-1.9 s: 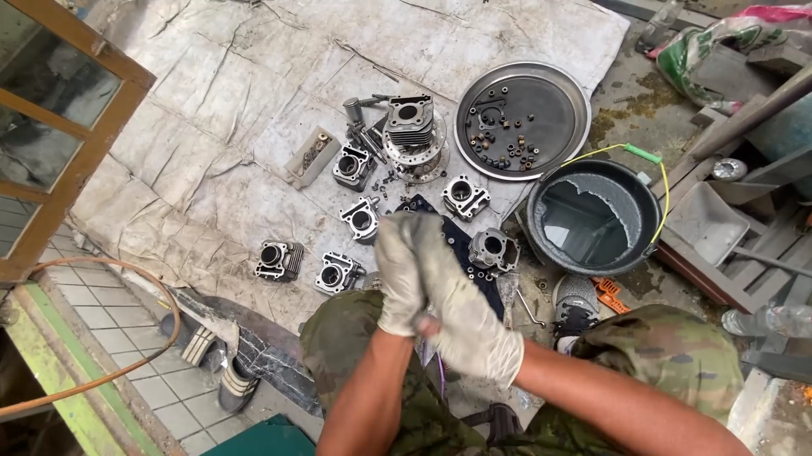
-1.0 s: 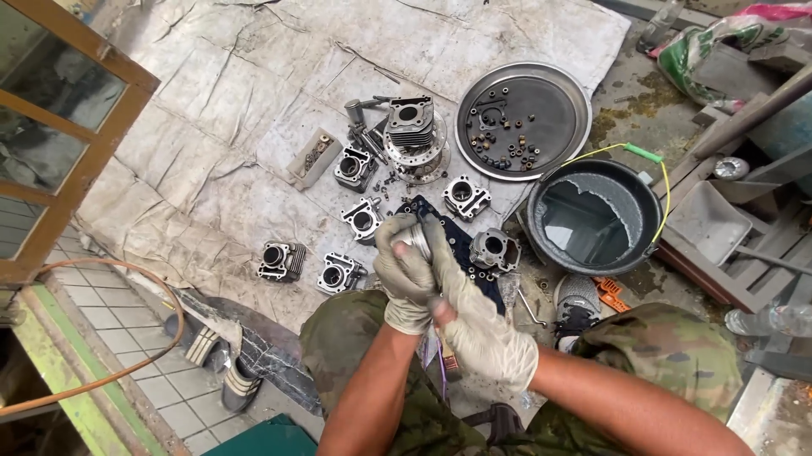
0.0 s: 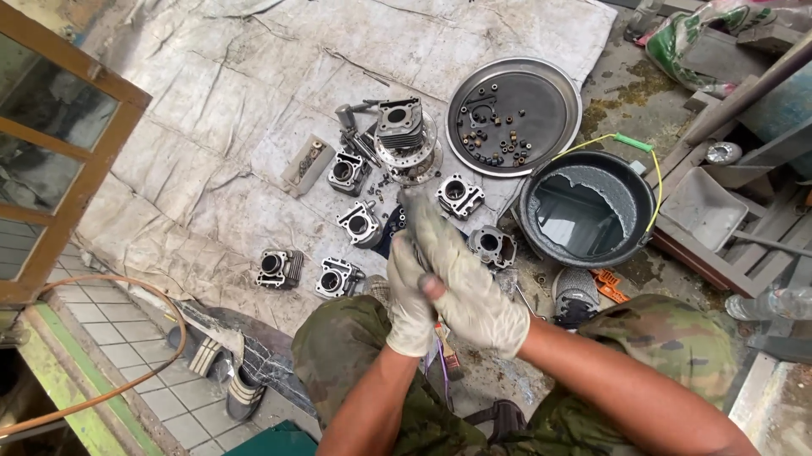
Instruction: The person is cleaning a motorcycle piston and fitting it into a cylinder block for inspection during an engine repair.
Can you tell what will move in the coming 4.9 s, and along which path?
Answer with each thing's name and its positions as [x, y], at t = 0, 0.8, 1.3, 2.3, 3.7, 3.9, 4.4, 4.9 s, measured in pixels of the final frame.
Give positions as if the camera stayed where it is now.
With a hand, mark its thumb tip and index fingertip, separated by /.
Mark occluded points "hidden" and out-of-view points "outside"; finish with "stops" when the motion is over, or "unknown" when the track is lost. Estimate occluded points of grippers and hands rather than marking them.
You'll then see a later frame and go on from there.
dark grey sandpaper piece: [417, 213] [387, 232] [411, 226] [453, 194] hidden [398, 233] hidden hidden
left hand: [414, 244]/[425, 238] [362, 223]/[385, 257] [398, 218]/[420, 229] [393, 227]/[441, 241] [384, 217]/[408, 227] [379, 214]/[398, 226] [428, 286]/[412, 227] [382, 211]/[413, 215]
right hand: [425, 280]/[417, 203] [382, 339]/[382, 248] [386, 325]/[393, 221] [464, 194]/[463, 176] [400, 303]/[399, 236] [398, 330]/[391, 253] [401, 308]/[397, 226] [393, 331]/[388, 252]

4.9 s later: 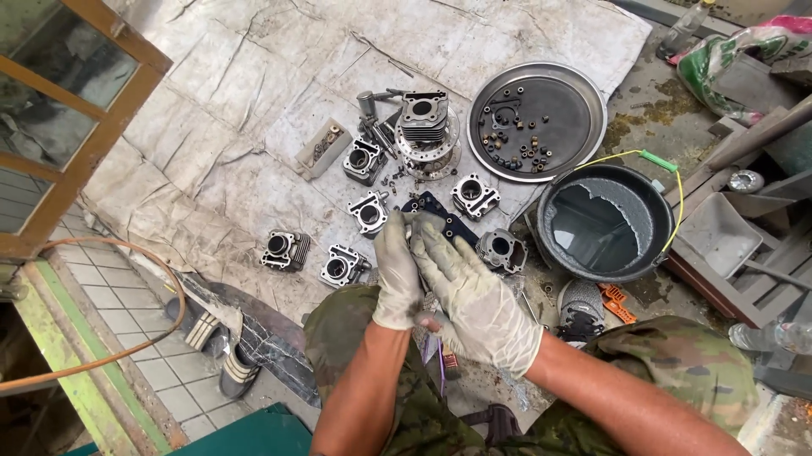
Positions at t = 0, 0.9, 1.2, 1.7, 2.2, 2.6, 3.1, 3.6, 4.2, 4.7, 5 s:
dark grey sandpaper piece: hidden hidden hidden [481, 207] [461, 227] [432, 253] [428, 244] [434, 230] [437, 248] [443, 254] [428, 227]
left hand: [406, 203]/[435, 210] [424, 206]/[450, 229] [461, 245]/[434, 216] [428, 210]/[426, 214] [398, 203]/[434, 216] [406, 215]/[421, 223] [430, 223]/[440, 220] [408, 216]/[422, 189] [403, 219]/[413, 186] [406, 207]/[412, 187] [396, 204]/[423, 195]
right hand: [410, 326]/[412, 246] [417, 317]/[417, 237] [414, 312]/[417, 232] [488, 220]/[480, 196] [468, 248]/[452, 217] [426, 291]/[420, 225] [422, 301]/[424, 223] [431, 293]/[438, 208] [427, 301]/[448, 219] [438, 277]/[430, 222] [425, 293]/[411, 249]

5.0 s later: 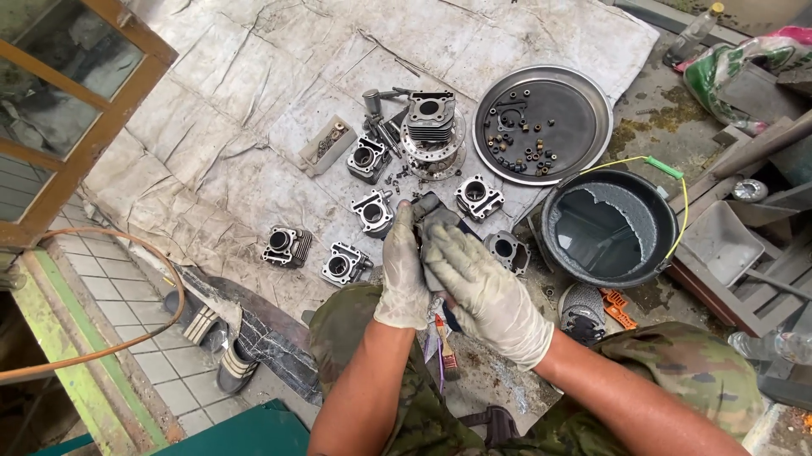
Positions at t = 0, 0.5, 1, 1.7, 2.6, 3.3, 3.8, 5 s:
silver piston: [430, 246] [427, 242] [426, 244] hidden hidden hidden hidden [455, 262]
dark grey sandpaper piece: [438, 228] [467, 244] [445, 248] [434, 251] [433, 243] [440, 227] [432, 231] hidden
left hand: [406, 204]/[431, 196] [399, 200]/[412, 180] [412, 199]/[426, 191] [411, 212]/[415, 183] [423, 206]/[441, 208] [426, 219]/[452, 252] [393, 202]/[428, 228] [443, 207]/[475, 240]
right hand: [434, 294]/[421, 249] [473, 266]/[455, 243] [462, 280]/[439, 237] [431, 297]/[426, 234] [438, 277]/[431, 238] [436, 307]/[433, 219] [420, 338]/[420, 258] [463, 292]/[443, 222]

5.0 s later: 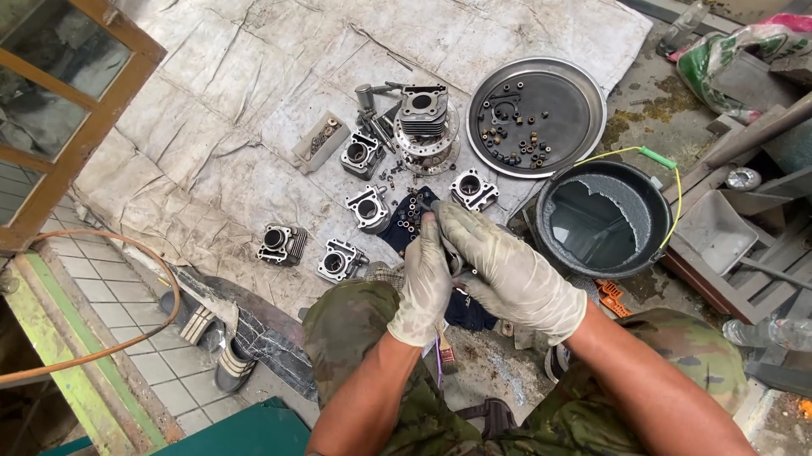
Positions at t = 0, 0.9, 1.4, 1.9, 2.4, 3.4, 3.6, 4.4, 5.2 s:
silver piston: [450, 257] [440, 235] [414, 213] [409, 219] [415, 225] [486, 218] [523, 194] [656, 152] [656, 173]
dark grey sandpaper piece: hidden hidden [509, 210] [500, 225] [485, 260] [463, 315] stops
grey metal cylinder block: [502, 248] [502, 248] [502, 248] [502, 248] [502, 248] hidden hidden [500, 251] [484, 256]
left hand: [436, 203]/[470, 235] [423, 211]/[445, 229] [391, 197]/[410, 206] [419, 223]/[403, 201] [407, 219]/[411, 215] [469, 200]/[494, 208] [485, 167]/[522, 187] [496, 247]/[465, 249] [476, 253]/[470, 252]
right hand: [459, 288]/[438, 218] [444, 262]/[443, 206] [514, 213]/[502, 195] [502, 223]/[494, 214] [480, 285]/[482, 283] [483, 251]/[484, 187] [515, 229]/[537, 164] [657, 208]/[651, 146] [620, 220]/[652, 160]

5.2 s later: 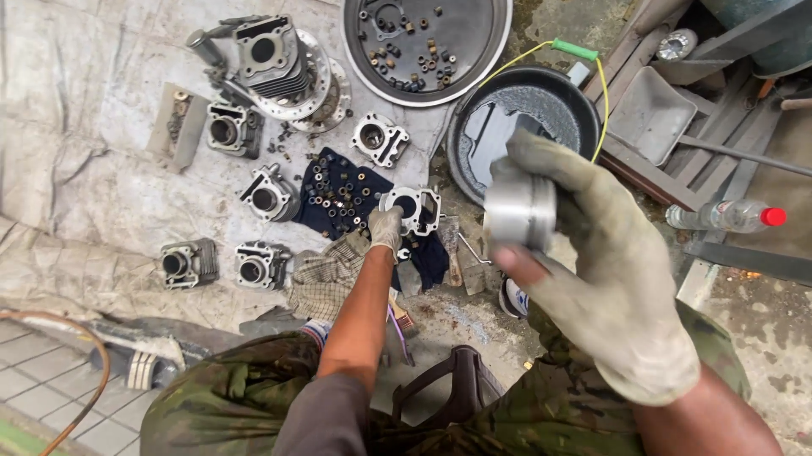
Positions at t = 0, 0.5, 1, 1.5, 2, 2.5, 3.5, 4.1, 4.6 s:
silver piston: [520, 212] [378, 218] [406, 234] [412, 235] stops
dark grey sandpaper piece: [409, 276] [409, 276] [409, 276] [409, 276] [404, 280] [399, 265] [359, 150] [280, 199] [234, 314]
grey metal cylinder block: [411, 210] [234, 212] [188, 251] [180, 259] [176, 255] [206, 247] [317, 252] [274, 278] [220, 277]
left hand: [401, 210]/[396, 208] [233, 215]/[195, 196] [183, 257]/[146, 229] [167, 281]/[134, 253] [171, 267]/[127, 245] [210, 260]/[145, 227] [223, 267]/[238, 217] [202, 277]/[264, 246] [172, 272]/[211, 252]
right hand: [495, 259]/[526, 153] [383, 233]/[373, 195] [408, 240]/[407, 223] [413, 247]/[415, 214] [438, 272]/[403, 270] [388, 247]/[396, 241] [387, 160]/[387, 142] [307, 193]/[324, 167] [307, 277]/[275, 273]

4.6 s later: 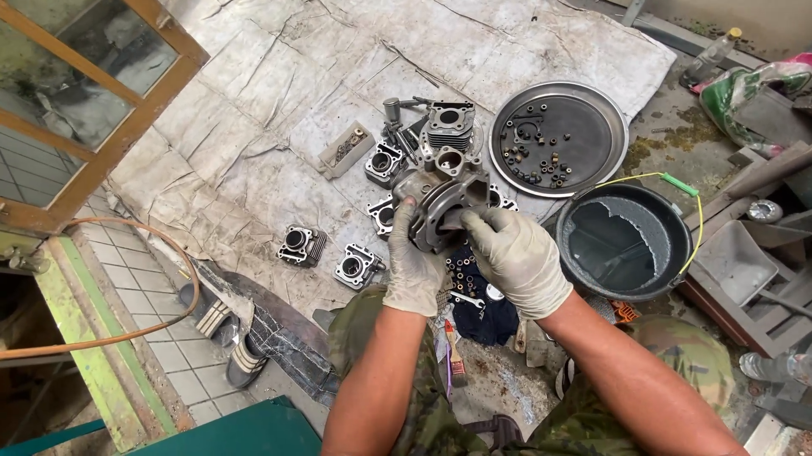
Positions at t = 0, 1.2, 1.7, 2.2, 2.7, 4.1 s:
grey metal cylinder block: [439, 203] [433, 201] [437, 201] [438, 204] [474, 215] [441, 209]
left hand: [411, 190]/[425, 193] [397, 196]/[409, 191] [397, 189]/[413, 194] [406, 198]/[417, 195] [456, 217]/[451, 214] [418, 209]/[423, 203]
right hand: [477, 233]/[464, 219] [456, 277]/[431, 228] [457, 257]/[437, 219] [453, 271]/[433, 225] [472, 279]/[460, 250] [457, 301]/[431, 246]

